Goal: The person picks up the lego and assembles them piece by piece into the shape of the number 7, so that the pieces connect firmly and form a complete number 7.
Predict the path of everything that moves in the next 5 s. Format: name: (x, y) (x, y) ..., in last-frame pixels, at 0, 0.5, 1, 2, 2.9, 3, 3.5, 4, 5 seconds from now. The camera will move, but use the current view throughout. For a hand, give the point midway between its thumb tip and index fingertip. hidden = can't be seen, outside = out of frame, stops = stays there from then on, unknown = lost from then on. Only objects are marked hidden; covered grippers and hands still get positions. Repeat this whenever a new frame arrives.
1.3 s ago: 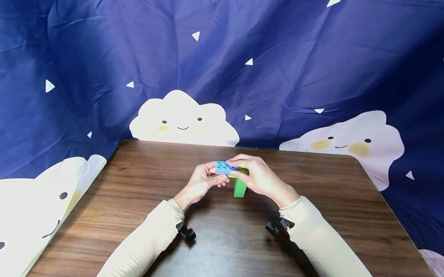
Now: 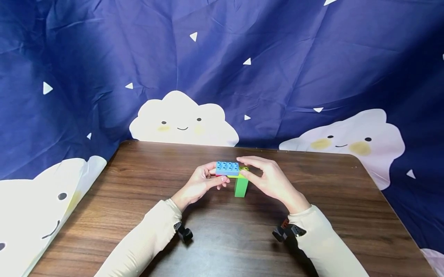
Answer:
right hand: (244, 166) (259, 171) (270, 181) (285, 199) (296, 216) (297, 218) (295, 222) (292, 226) (292, 219)

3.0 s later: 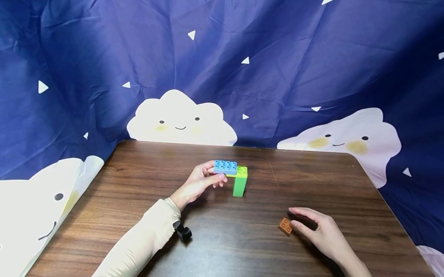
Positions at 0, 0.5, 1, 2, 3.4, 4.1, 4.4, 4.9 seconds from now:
small orange lego brick: (286, 226) (286, 226) (286, 225) (285, 220) (269, 192) (259, 179) (255, 173) (248, 168)
right hand: (295, 216) (293, 221) (291, 225) (290, 218) (274, 191) (265, 177) (261, 171) (254, 167)

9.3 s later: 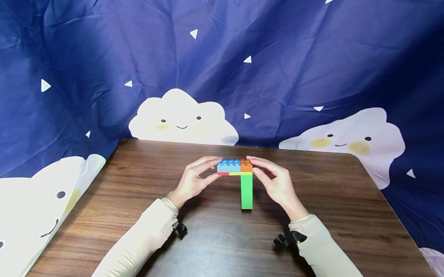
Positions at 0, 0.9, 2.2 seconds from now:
green, lime, red and blue lego assembly: (242, 176) (246, 184) (250, 192)
small orange lego brick: (246, 165) (251, 174) (252, 182)
left hand: (226, 168) (232, 175) (238, 182)
right hand: (257, 166) (261, 174) (260, 180)

